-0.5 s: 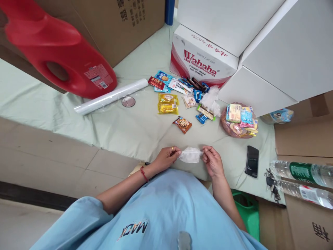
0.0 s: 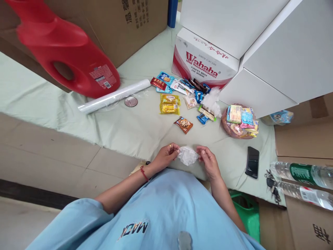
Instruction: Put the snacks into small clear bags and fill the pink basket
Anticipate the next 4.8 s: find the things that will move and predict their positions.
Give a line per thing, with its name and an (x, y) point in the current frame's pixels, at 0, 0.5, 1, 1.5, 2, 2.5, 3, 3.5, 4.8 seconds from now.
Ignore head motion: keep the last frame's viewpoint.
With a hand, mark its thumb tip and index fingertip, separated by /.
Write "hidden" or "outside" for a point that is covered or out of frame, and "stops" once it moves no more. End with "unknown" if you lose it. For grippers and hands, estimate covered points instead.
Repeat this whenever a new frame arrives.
clear thin plastic wrap: (188, 156) (187, 160) (190, 156) (192, 154) (187, 147) (185, 146) (181, 144) (193, 155) (192, 148)
left hand: (181, 151)/(179, 152) (175, 148)/(171, 144) (189, 164)/(187, 154) (187, 156)/(181, 159) (164, 140)/(159, 144) (159, 134)/(154, 139) (178, 155)/(177, 153) (176, 140)/(167, 130) (174, 145)/(179, 137)
right hand: (198, 152)/(195, 149) (198, 155)/(200, 155) (201, 153)/(201, 153) (202, 152)/(203, 152) (209, 149)/(210, 151) (217, 147)/(218, 147) (196, 144)/(195, 144) (215, 150)/(215, 150) (219, 145)/(222, 139)

